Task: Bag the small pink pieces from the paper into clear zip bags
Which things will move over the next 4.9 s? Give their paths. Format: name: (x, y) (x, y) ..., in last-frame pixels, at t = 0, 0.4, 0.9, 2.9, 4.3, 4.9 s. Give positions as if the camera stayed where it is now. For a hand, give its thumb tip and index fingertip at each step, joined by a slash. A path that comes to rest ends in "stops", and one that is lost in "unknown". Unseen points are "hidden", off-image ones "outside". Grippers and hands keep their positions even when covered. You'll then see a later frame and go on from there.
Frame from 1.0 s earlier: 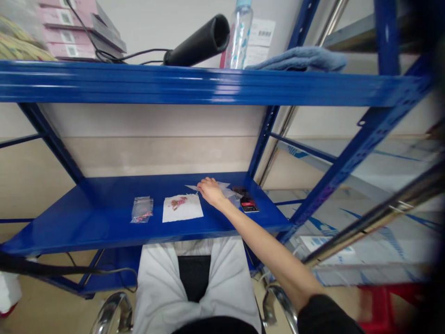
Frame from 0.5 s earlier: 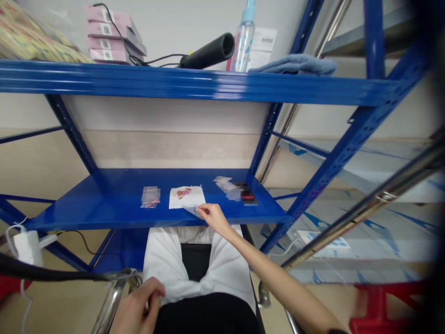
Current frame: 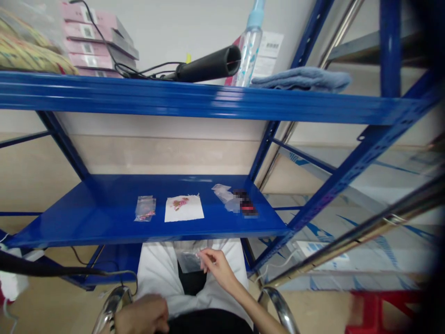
clear zip bag: (192, 255) (190, 268) (189, 256) hidden (174, 245) (173, 243)
right hand: (200, 253)/(199, 263) (193, 261)/(193, 263) (196, 253)/(194, 253) unknown

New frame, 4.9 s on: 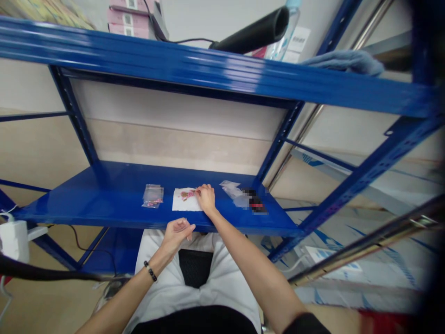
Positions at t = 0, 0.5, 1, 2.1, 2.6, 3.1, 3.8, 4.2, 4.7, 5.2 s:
left hand: (195, 225)/(188, 233) (198, 228)/(190, 234) (191, 224)/(183, 228) (197, 224)/(187, 228) (195, 227)/(185, 232) (193, 225)/(185, 229) (198, 225)/(189, 231) (197, 227)/(190, 233) (197, 229)/(190, 235) (195, 236)/(190, 239)
right hand: (197, 192)/(197, 193) (199, 190)/(197, 191) (189, 199)/(189, 200) (198, 191)/(197, 191) (199, 188)/(198, 190) (186, 207)/(187, 209) (200, 189)/(198, 190) (195, 189)/(198, 191) (196, 191)/(196, 192) (183, 229)/(183, 232)

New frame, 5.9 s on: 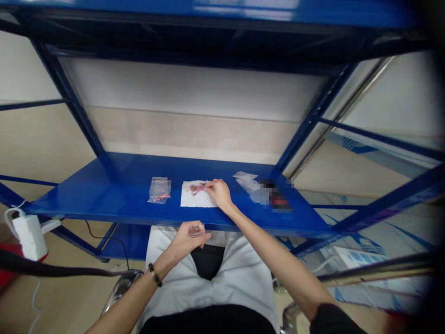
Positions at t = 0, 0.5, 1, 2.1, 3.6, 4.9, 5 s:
clear zip bag: (197, 232) (190, 236) (192, 239) (192, 241) (209, 261) (213, 243) (215, 243)
left hand: (213, 235)/(203, 239) (198, 225)/(197, 228) (201, 229)/(200, 230) (201, 233)/(199, 235) (220, 265)/(223, 255) (204, 228)/(203, 240) (199, 222)/(199, 232)
right hand: (206, 189)/(205, 189) (204, 188)/(203, 189) (197, 197)/(197, 197) (215, 189)/(212, 187) (213, 249)/(210, 253) (222, 236)/(227, 248) (226, 232)/(231, 245)

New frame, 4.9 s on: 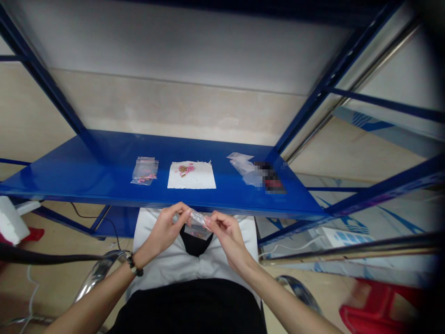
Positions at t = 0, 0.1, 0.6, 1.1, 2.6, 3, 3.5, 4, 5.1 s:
clear zip bag: (198, 224) (200, 223) (199, 227) (200, 230) (157, 190) (144, 172) stops
clear zip bag: hidden hidden hidden hidden (246, 159) (240, 159) (234, 149) (200, 224) (201, 233)
left hand: (189, 208)/(188, 220) (183, 202)/(184, 213) (196, 217)/(196, 222) (199, 220)/(199, 224) (151, 180)/(151, 187) (142, 161)/(141, 159) (168, 182)/(164, 161) (197, 212)/(204, 205) (204, 233)/(210, 230)
right hand: (208, 217)/(213, 229) (212, 213)/(217, 226) (206, 218)/(204, 230) (204, 222)/(202, 228) (229, 195)/(220, 191) (239, 159)/(240, 155) (241, 143)/(234, 144) (205, 214)/(203, 209) (202, 226)/(196, 226)

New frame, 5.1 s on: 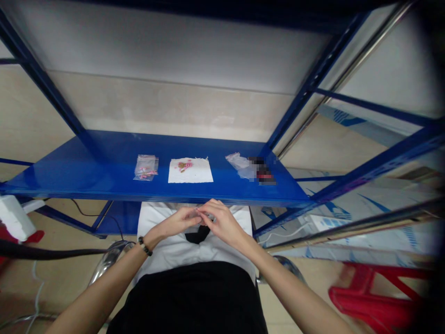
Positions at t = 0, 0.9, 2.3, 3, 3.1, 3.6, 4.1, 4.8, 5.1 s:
clear zip bag: (202, 218) (196, 220) hidden hidden (182, 211) (167, 196) (184, 187) (181, 186) (178, 183)
left hand: (204, 220)/(209, 218) (201, 228)/(203, 221) (203, 231)/(203, 229) (194, 214)/(194, 216) (190, 207)/(186, 211) (182, 189)/(176, 196) (200, 188)/(193, 193) (198, 186)/(191, 193) (197, 184)/(189, 193)
right hand: (202, 214)/(196, 214) (199, 228)/(195, 228) (195, 238)/(192, 247) (198, 235)/(187, 228) (202, 232)/(185, 220) (201, 163)/(197, 162) (194, 162)/(193, 162) (196, 159)/(194, 160) (181, 171)/(182, 172)

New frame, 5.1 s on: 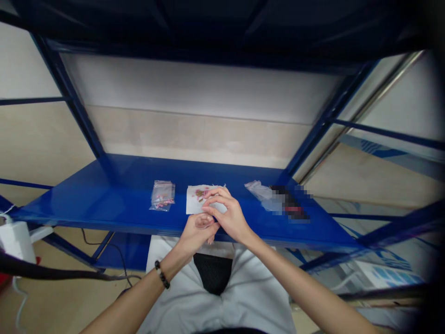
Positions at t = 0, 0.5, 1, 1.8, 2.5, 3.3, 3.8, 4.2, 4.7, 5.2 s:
clear zip bag: (204, 223) (203, 224) (204, 227) (203, 225) (204, 224) (204, 227) (204, 226) (203, 225) (203, 228) (203, 234)
right hand: (204, 205)/(204, 207) (211, 189)/(210, 190) (210, 192)/(209, 193) (213, 194)/(212, 194) (211, 197)/(213, 196) (204, 220)/(205, 220) (212, 187)/(211, 188) (208, 194)/(209, 193) (201, 219)/(200, 220) (214, 181)/(212, 182)

